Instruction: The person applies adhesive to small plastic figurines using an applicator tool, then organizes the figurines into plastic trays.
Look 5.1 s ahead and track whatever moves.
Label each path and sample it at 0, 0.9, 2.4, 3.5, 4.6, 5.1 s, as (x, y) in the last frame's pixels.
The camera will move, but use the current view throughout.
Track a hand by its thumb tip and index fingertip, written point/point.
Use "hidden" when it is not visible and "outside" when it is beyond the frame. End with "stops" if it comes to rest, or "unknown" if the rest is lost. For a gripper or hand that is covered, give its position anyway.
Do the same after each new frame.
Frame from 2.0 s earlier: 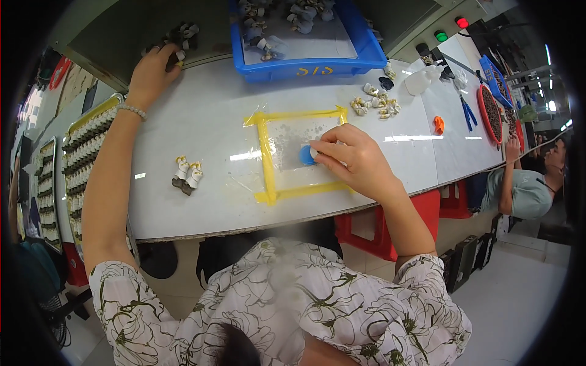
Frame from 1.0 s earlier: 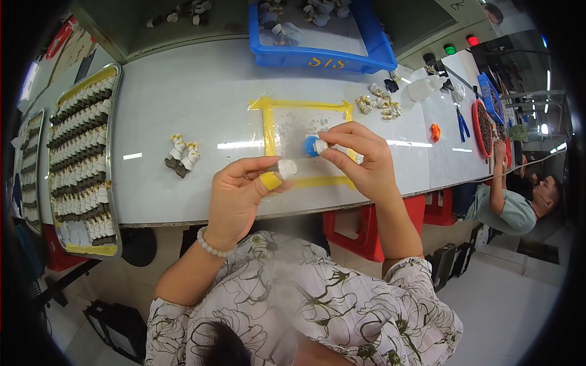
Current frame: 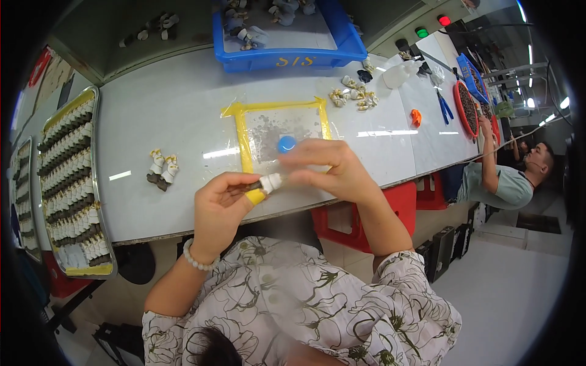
white and brown figurine body: (264, 185) (180, 185) stops
small white and gold figurine head: (282, 178) (186, 171) stops
white and brown figurine body: hidden hidden (254, 183) (265, 173) (252, 183) (247, 188)
small white and gold figurine head: hidden (333, 136) (302, 148) (291, 157) (271, 181) (261, 187)
left hand: (253, 194)/(257, 181) (137, 85)/(136, 67) (243, 196)/(248, 172) (251, 179)/(256, 161) (228, 185)/(249, 177) (225, 190)/(238, 185)
right hand: (296, 173)/(287, 158) (336, 144)/(335, 129) (308, 153)/(304, 140) (296, 164)/(289, 147) (269, 199)/(257, 166) (259, 202)/(248, 173)

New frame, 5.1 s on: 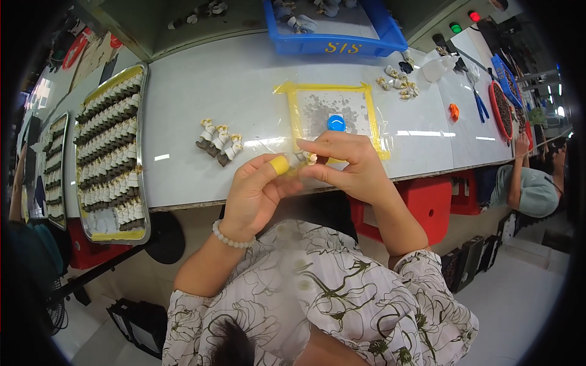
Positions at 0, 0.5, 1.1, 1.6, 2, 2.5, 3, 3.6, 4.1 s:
white and brown figurine: (206, 134) (206, 134) (206, 134) (206, 134) (206, 134) (216, 131) (221, 130) (153, 169) (105, 225)
white and brown figurine: (219, 141) (219, 141) (219, 141) (219, 141) (219, 141) (228, 140) (232, 139) (165, 171) (109, 224)
white and brown figurine body: (229, 153) (229, 153) (229, 153) (229, 153) (229, 153) (237, 152) (239, 153) (178, 179) (116, 222)
white and brown figurine body: (295, 161) (294, 160) (279, 169) (270, 176) (261, 173) (250, 164) (247, 162) (189, 185) (122, 220)
small white and gold figurine head: (309, 158) (308, 156) (292, 156) (278, 166) (274, 168) hidden hidden hidden hidden
left hand: (273, 161)/(286, 157) (271, 162)/(283, 159) (260, 172)/(270, 169) (263, 187)/(261, 172) (229, 176)/(207, 145) (227, 166)/(223, 141) (238, 176)/(230, 147) (194, 197)/(166, 179) (122, 229)/(108, 224)
right hand: (306, 173)/(298, 144) (304, 172)/(295, 143) (291, 168)/(278, 147) (281, 172)/(267, 157) (273, 178)/(266, 162) (260, 171)/(254, 159) (259, 166)/(256, 155) (270, 164)/(260, 139) (270, 162)/(260, 138)

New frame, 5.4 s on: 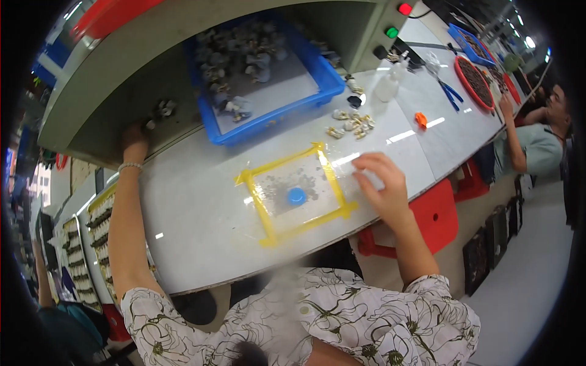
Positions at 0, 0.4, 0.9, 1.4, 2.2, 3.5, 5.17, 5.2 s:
white and brown figurine body: hidden (161, 158) (239, 240) (246, 236) (250, 238) (277, 229) (197, 237) (197, 237)
small white and gold figurine head: hidden (366, 129) (335, 169) (325, 185) (325, 187) (301, 199) (199, 224) (199, 224)
left hand: (146, 128)/(144, 121) (152, 162)/(157, 152) (224, 243)/(231, 222) (235, 241)/(242, 220) (236, 238)/(243, 220) (270, 238)/(271, 223) (160, 210)/(150, 191) (153, 192)/(146, 174)
right hand: (359, 178)/(356, 165) (368, 135)/(370, 128) (347, 167)/(342, 157) (342, 182)/(333, 174) (336, 188)/(330, 177) (307, 205)/(299, 193) (381, 131)/(376, 121) (378, 135)/(374, 125)

